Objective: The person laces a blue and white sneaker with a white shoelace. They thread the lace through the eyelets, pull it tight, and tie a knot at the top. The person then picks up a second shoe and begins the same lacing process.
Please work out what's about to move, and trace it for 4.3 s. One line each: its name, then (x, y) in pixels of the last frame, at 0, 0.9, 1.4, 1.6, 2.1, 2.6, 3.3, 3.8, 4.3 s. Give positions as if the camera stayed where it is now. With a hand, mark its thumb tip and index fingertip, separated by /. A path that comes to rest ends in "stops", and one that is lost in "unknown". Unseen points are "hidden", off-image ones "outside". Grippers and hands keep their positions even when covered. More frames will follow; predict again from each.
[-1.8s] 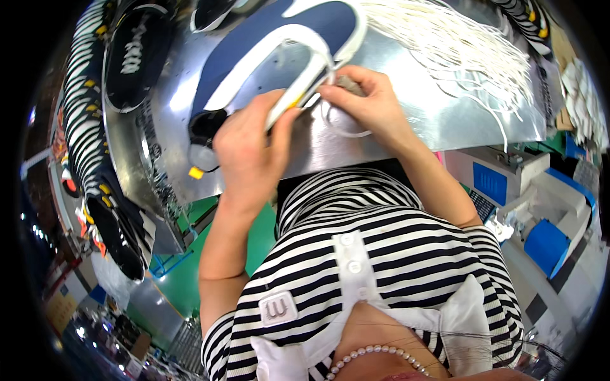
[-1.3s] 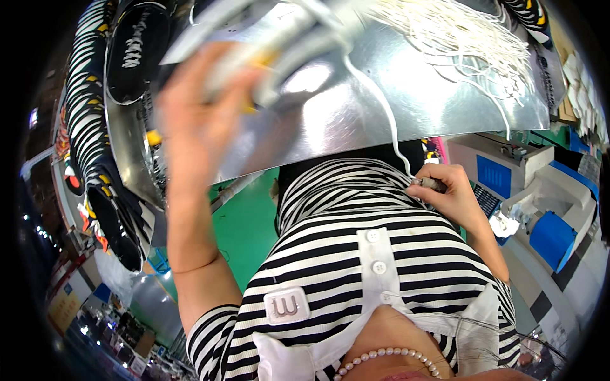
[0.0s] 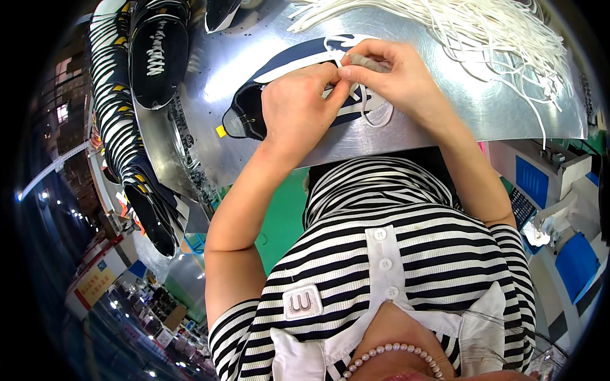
blue and white sneaker upper: (310, 81) (304, 88) (300, 87) (304, 89) (312, 92) (299, 69) (304, 76) (350, 69) (346, 57)
white shoelace: (360, 88) (359, 85) (348, 78) (354, 78) (343, 63) (356, 120) (352, 116) (284, 68) (375, 70)
lacing hook tool: (366, 63) (368, 54) (363, 52) (365, 89) (390, 64) (416, 39) (416, 45) (459, 62) (433, 71)
left hand: (349, 79)/(336, 80) (334, 76)/(334, 71) (343, 80)/(330, 83) (344, 76)/(328, 85) (341, 96)/(341, 82) (328, 93)/(331, 95) (319, 82)/(320, 81) (156, 103)/(156, 100) (359, 44)/(356, 35)
right hand: (337, 70)/(346, 61) (346, 66)/(347, 72) (346, 60)/(344, 60) (366, 90)/(369, 93) (351, 90)/(361, 84) (386, 50)/(395, 31) (386, 51)/(398, 41) (445, 58)/(444, 50) (399, 68)/(396, 53)

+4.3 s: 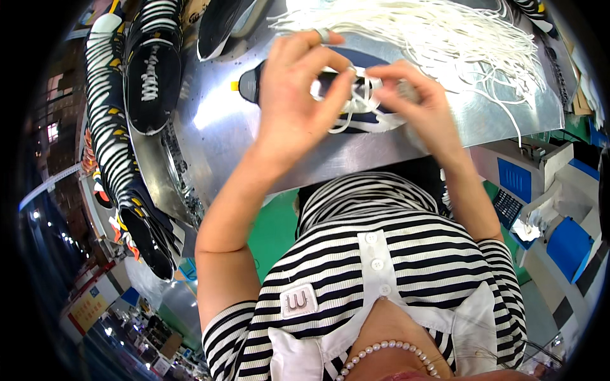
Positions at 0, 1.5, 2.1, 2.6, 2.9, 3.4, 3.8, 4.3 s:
blue and white sneaker upper: (329, 86) (331, 100) (320, 106) (323, 113) (326, 110) (332, 107) (326, 109) (320, 121)
white shoelace: (355, 95) (371, 127) (359, 122) (329, 110) (357, 107) (356, 109) (356, 110) (348, 137)
lacing hook tool: (406, 90) hidden (349, 74) (360, 64) (386, 88) (370, 132) (382, 137) (353, 117)
left hand: (339, 73)/(336, 66) (348, 107)/(351, 111) (346, 104)/(340, 91) (254, 160)/(248, 145) (342, 131)/(330, 118) (349, 132)/(331, 122) (342, 135)/(333, 129) (344, 148)/(337, 149)
right hand: (376, 91)/(372, 78) (360, 101)/(367, 98) (356, 77)/(356, 68) (362, 67)/(365, 58) (380, 98)/(378, 88) (373, 135)/(377, 133) (378, 136)/(378, 126) (346, 126)/(340, 114)

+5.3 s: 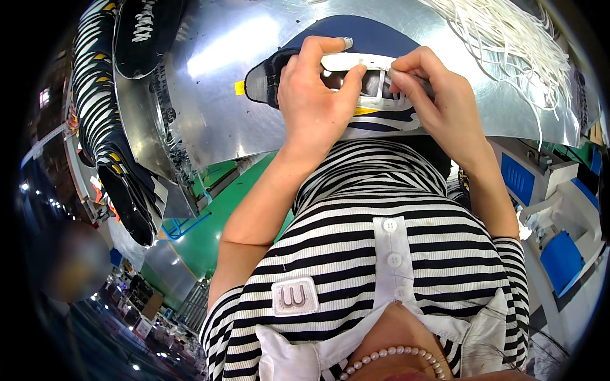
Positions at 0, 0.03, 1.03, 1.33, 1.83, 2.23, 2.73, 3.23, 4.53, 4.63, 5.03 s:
blue and white sneaker upper: (343, 72) (344, 73) (357, 55) (329, 28) (362, 19) (371, 13) outside (352, 47) (355, 51) (354, 49) (360, 47)
white shoelace: (376, 86) (376, 86) (398, 63) (373, 59) (407, 67) (422, 26) (414, 36) (390, 64) (404, 40) (412, 40) (401, 42)
lacing hook tool: (408, 80) (409, 80) (472, 85) (423, 192) (430, 71) (462, 107) (414, 133) (455, 66) (433, 18) (430, 31) (418, 82)
left hand: (357, 70)/(338, 48) (357, 70)/(339, 48) (373, 95)/(364, 62) (351, 43)/(340, 33) (393, 69)/(390, 55) (398, 58)/(400, 41) (391, 43)/(401, 20) (374, 64)/(367, 49) (389, 72)/(367, 62) (389, 70)/(368, 63) (394, 70)/(371, 62)
right hand: (396, 78)/(399, 71) (395, 78)/(400, 71) (442, 93)/(445, 79) (422, 194)/(410, 179) (406, 83)/(401, 76) (431, 85)/(442, 81) (395, 138)/(394, 130) (425, 64)/(421, 55) (422, 24)/(424, 10) (438, 48)/(439, 35) (424, 89)/(426, 85)

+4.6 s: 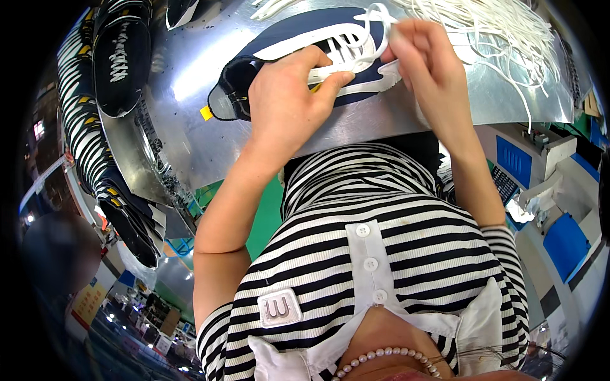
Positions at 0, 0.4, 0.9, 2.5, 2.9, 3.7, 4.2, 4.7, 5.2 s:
blue and white sneaker upper: (307, 62) (311, 58) (303, 73) (310, 66) (291, 79) (289, 77) (295, 75) (298, 75) (308, 60)
white shoelace: (362, 40) (352, 44) (337, 54) (352, 79) (330, 76) (331, 82) (336, 77) (316, 73) (322, 62)
lacing hook tool: (379, 26) (376, 83) (357, 75) hidden (343, 34) (346, 63) (365, 41) (345, 73) (350, 85)
left hand: (346, 76)/(324, 72) (350, 75)/(326, 71) (345, 92)/(332, 82) (335, 104)/(330, 94) (305, 71)/(274, 48) (312, 72)/(289, 54) (304, 72)/(284, 47) (313, 73)/(300, 40) (301, 39)/(294, 30)
right hand: (391, 44)/(392, 28) (384, 90)/(387, 84) (356, 87)/(368, 76) unknown

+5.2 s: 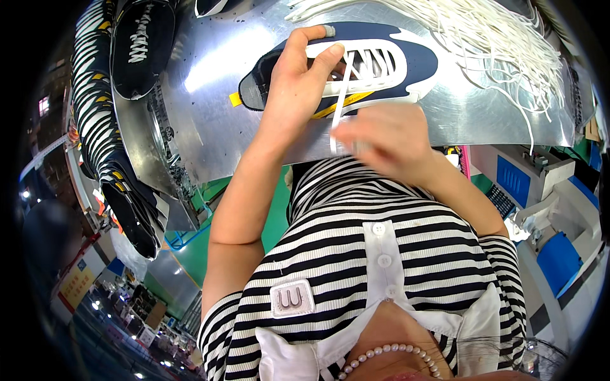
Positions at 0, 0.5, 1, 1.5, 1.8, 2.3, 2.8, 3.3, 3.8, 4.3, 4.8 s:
blue and white sneaker upper: (338, 69) (329, 80) (327, 85) (326, 78) (318, 74) (335, 101) (331, 114) (327, 117) (332, 121) (180, 126) (148, 57)
white shoelace: (356, 72) (358, 79) (352, 78) (356, 72) (345, 66) (373, 111) (370, 116) (359, 119) (365, 126) (198, 58) (142, 50)
lacing hook tool: (376, 97) (379, 107) (381, 73) (374, 105) (357, 94) (384, 53) (402, 64) (380, 81) (404, 53) (382, 39) outside
left hand: (336, 48)/(327, 38) (332, 103)/(328, 95) (346, 109)/(332, 90) (346, 99)/(334, 86) (343, 103)/(336, 89) (355, 136)/(345, 125) (334, 150)/(310, 139) (337, 91)/(326, 97) (307, 113)/(298, 93) (190, 109)/(182, 93) (195, 11)/(175, 11)
right hand: (349, 140)/(337, 134) (350, 110)/(355, 104) (353, 80)/(356, 74) (376, 112)/(385, 109) (359, 99)/(370, 101) (373, 58)/(377, 42) (382, 66)/(387, 57) (360, 90)/(362, 83) (391, 60)/(389, 56) (358, 36)/(356, 29) outside

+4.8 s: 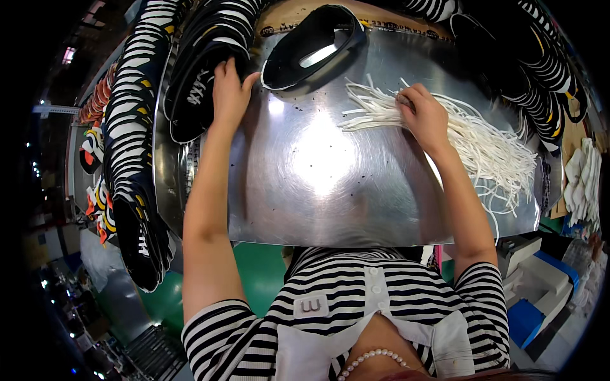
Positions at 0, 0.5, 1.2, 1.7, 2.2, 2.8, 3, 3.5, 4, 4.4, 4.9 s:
lacing hook tool: (403, 100) (385, 79) (382, 127) (378, 166) (389, 193) (392, 199) (389, 200) (410, 177) (429, 155) (401, 179) (427, 229)
blue and white sneaker upper: (313, 48) (330, 28) (335, 171) (329, 185) (343, 182) (344, 186) (338, 210) (331, 215) (343, 174) (347, 163) (358, 157)
white shoelace: hidden (364, 85) (325, 246) (328, 230) (371, 217) (373, 209) (379, 215) (361, 232) (349, 223) (378, 191) (406, 189)
left hand: (253, 72)/(235, 61) (317, 62)/(308, 52) (302, 191)/(298, 184) (345, 156)/(355, 163) (364, 185)/(368, 178) (366, 192)/(370, 184) (370, 202)/(375, 186) (363, 214)/(363, 200) (354, 180)/(350, 173) (361, 193)/(362, 181) (365, 192)/(368, 178)
right hand: (400, 102)/(401, 97) (376, 80)/(378, 76) (401, 194)/(399, 185) (365, 168)/(362, 164) (373, 194)/(369, 197) (390, 203)/(389, 200) (388, 202)/(393, 196) (367, 198)/(375, 195) (404, 161)/(412, 141) (392, 182)/(387, 178) (403, 230)/(403, 222)

